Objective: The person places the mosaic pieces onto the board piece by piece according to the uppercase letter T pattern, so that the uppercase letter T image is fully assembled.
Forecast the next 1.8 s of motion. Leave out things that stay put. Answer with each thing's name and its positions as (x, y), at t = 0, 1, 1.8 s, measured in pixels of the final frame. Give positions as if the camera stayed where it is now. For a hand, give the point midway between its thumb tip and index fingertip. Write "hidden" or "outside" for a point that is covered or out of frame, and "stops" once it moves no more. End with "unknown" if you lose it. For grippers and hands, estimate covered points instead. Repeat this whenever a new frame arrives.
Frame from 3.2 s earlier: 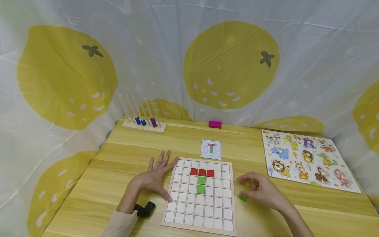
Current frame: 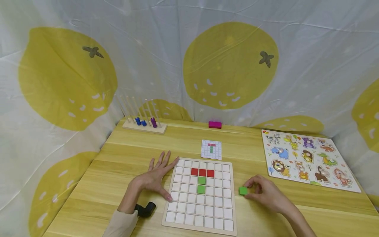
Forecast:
green square mosaic tile: (243, 191) (201, 199) (200, 199)
right hand: (241, 192) (198, 204) (196, 203)

